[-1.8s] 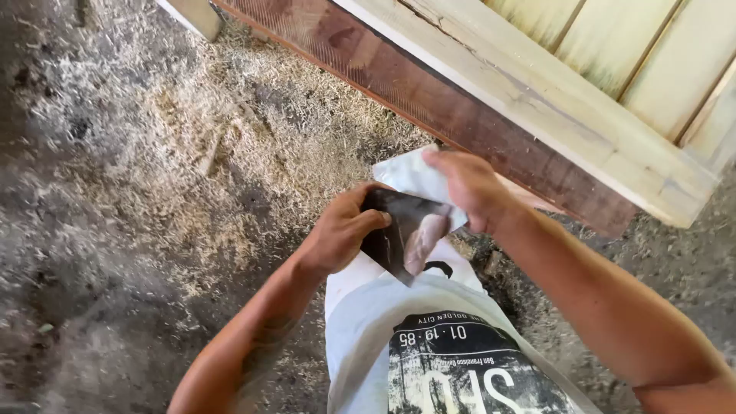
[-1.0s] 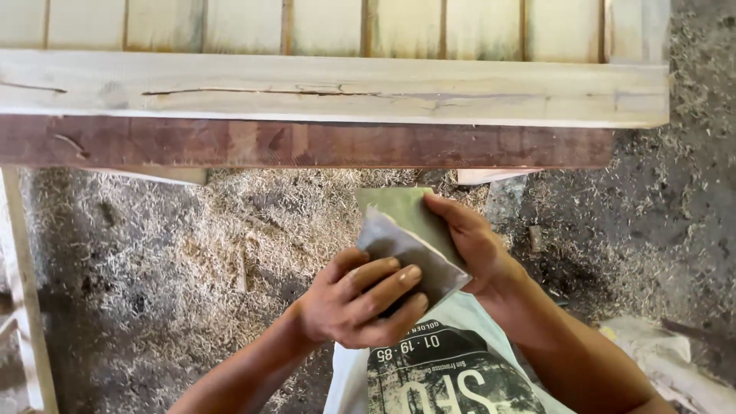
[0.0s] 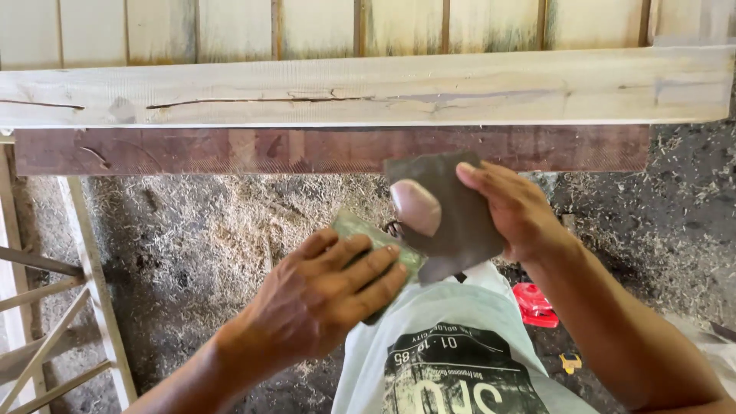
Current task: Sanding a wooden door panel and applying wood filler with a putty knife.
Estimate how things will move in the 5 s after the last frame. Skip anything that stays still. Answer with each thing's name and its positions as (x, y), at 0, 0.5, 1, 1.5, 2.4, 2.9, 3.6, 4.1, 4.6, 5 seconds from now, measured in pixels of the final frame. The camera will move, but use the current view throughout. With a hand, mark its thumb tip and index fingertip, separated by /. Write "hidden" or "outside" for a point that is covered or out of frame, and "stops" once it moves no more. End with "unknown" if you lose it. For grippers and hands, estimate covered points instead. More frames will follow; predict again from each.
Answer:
small metal putty scraper blade: (377, 253) (339, 93) (340, 114) (328, 114) (321, 121) (343, 181) (307, 128) (325, 110) (314, 142) (336, 184)
large metal scraper plate for filler: (446, 215) (509, 203) (508, 228) (495, 235) (479, 240) (445, 220) (439, 216) (456, 243) (447, 232) (416, 212)
left hand: (382, 289)/(402, 268) (332, 102)/(353, 94) (343, 127)/(355, 112) (333, 131)/(342, 105) (328, 143)/(340, 113) (328, 206)/(360, 188) (307, 135)/(326, 129) (322, 119)/(334, 110) (314, 159)/(328, 131) (327, 204)/(355, 193)
right hand: (469, 165)/(450, 172) (543, 177)/(525, 180) (538, 207)/(515, 203) (524, 214)/(506, 214) (507, 219)/(490, 220) (465, 180)/(452, 187) (457, 177)/(444, 188) (474, 207)/(456, 217) (463, 195)/(446, 205) (426, 173)/(415, 182)

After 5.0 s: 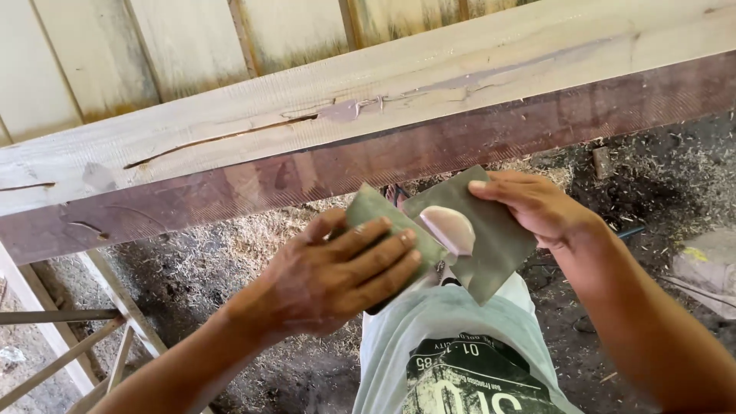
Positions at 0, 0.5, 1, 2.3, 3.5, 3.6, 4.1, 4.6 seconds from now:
small metal putty scraper blade: (389, 244) (340, 210) (302, 128) (296, 208) (311, 236) (322, 251) (316, 265) (250, 133)
large metal scraper plate for filler: (474, 230) (463, 231) (489, 240) (423, 203) (406, 229) (401, 224) (386, 215) (438, 216)
left hand: (383, 268)/(418, 255) (333, 216)/(352, 207) (306, 144)/(312, 124) (291, 214)/(314, 207) (296, 259)/(331, 235) (321, 274)/(346, 262) (307, 268)/(332, 261) (237, 139)/(255, 130)
right hand: (479, 183)/(462, 190) (473, 183)/(459, 202) (501, 198)/(485, 209) (438, 161)/(423, 164) (421, 183)/(407, 190) (411, 182)/(407, 193) (392, 173)/(382, 183) (458, 179)/(458, 189)

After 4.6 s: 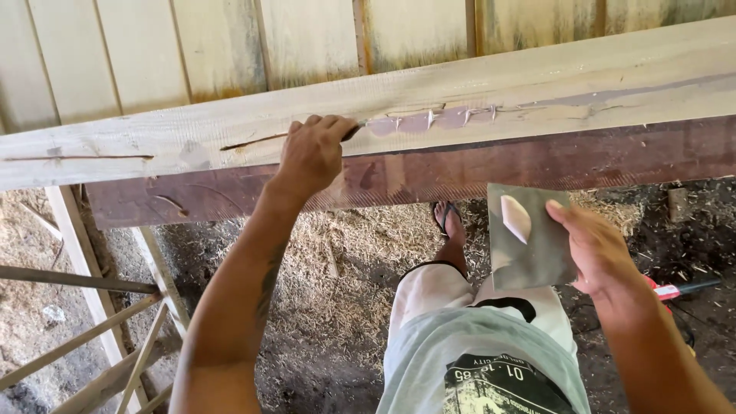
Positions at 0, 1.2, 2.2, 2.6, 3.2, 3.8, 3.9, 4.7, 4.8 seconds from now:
small metal putty scraper blade: (347, 130) (419, 262) (325, 141) (317, 178) (424, 262) (292, 136) (291, 137) (287, 184) (299, 216)
large metal scraper plate for filler: (530, 237) (489, 264) (516, 265) (504, 258) (504, 269) (490, 249) (486, 255) (431, 257) (412, 250)
left hand: (335, 134)/(351, 128) (420, 301)/(446, 280) (323, 157)/(338, 133) (318, 186)/(327, 165) (425, 301)/(452, 284) (280, 143)/(298, 134) (278, 141)/(297, 133) (293, 199)/(300, 176) (291, 237)/(321, 210)
right hand: (561, 200)/(556, 211) (487, 217)/(467, 225) (532, 222)/(512, 229) (517, 213)/(498, 220) (489, 224)/(467, 234) (494, 207)/(472, 223) (495, 212)/(476, 229) (440, 211)/(431, 220) (422, 207)/(415, 219)

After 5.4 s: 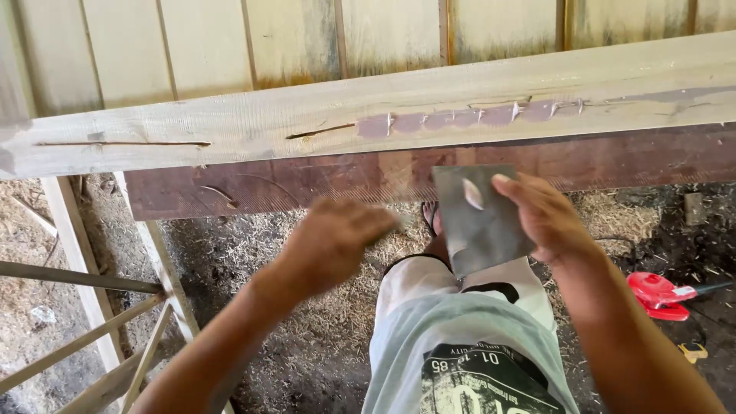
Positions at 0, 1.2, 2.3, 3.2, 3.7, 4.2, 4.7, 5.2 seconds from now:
small metal putty scraper blade: (377, 224) (363, 203) (397, 265) (416, 222) (307, 133) (318, 144) (333, 196) (390, 245)
large metal scraper plate for filler: (483, 219) (469, 234) (471, 216) (462, 236) (490, 219) (499, 233) (474, 230) (450, 236)
left hand: (376, 229)/(399, 226) (377, 223)/(381, 200) (397, 287)/(424, 271) (418, 249)/(446, 236) (297, 145)/(322, 132) (325, 167)/(334, 138) (329, 205)/(347, 186) (395, 265)/(413, 251)
right hand: (497, 178)/(482, 190) (485, 193)/(466, 198) (490, 172)/(469, 182) (466, 189)/(442, 204) (509, 179)/(493, 190) (518, 199)/(501, 206) (490, 187)/(474, 197) (457, 197)/(442, 209)

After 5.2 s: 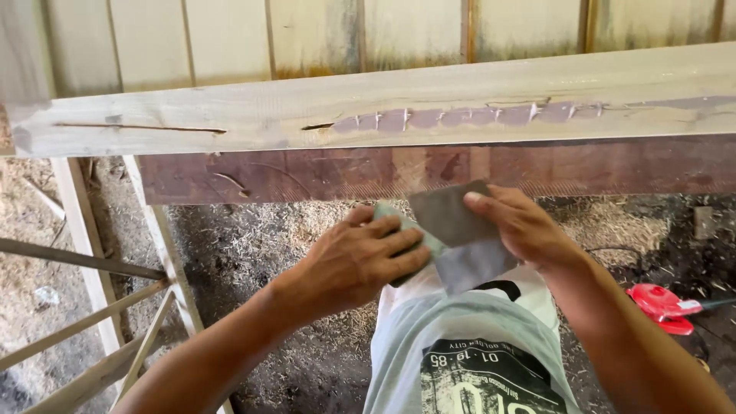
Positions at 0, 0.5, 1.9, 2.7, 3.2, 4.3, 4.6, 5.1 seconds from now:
small metal putty scraper blade: (403, 241) (318, 137) (480, 210) (581, 120) (461, 129) (266, 120) (218, 132) (227, 114)
large metal scraper plate for filler: (462, 236) (511, 226) (563, 245) (577, 351) (468, 347) (312, 194) (264, 155) (330, 201)
left hand: (407, 261)/(426, 249) (313, 141)/(327, 131) (449, 249)/(497, 231) (567, 108)/(576, 118) (450, 119)/(458, 127) (241, 108)/(278, 121) (197, 137)/(220, 133) (217, 135)/(236, 126)
right hand: (471, 197)/(455, 208) (532, 190)/(518, 199) (591, 216)/(560, 212) (620, 360)/(604, 341) (503, 358)/(490, 343) (340, 189)/(335, 186) (299, 136)/(284, 126) (356, 202)/(341, 185)

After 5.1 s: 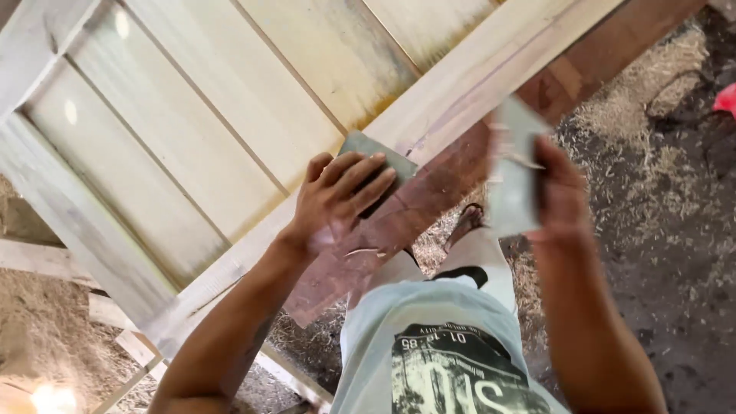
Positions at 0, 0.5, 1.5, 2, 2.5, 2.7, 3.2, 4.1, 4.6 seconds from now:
small metal putty scraper blade: (374, 168) (388, 134) (387, 192) (503, 218) (433, 205) (413, 188) (413, 223) (615, 164) (650, 178)
large metal scraper plate for filler: (514, 168) (594, 214) (521, 242) (519, 201) (694, 120) (719, 112) (721, 135) (706, 173) (676, 133)
left hand: (373, 194)/(392, 170) (377, 145)/(394, 128) (376, 209)/(385, 182) (511, 251)/(525, 234) (449, 211)/(437, 211) (437, 185)/(422, 190) (419, 233)/(409, 225) (590, 170)/(595, 139) (627, 181)/(632, 151)
right hand: (543, 149)/(515, 147) (633, 195)/(607, 188) (547, 220)/(518, 217) (548, 167)/(508, 176) outside/(690, 80) outside/(711, 70) outside/(696, 97) (712, 110)/(697, 151) (674, 98)/(655, 128)

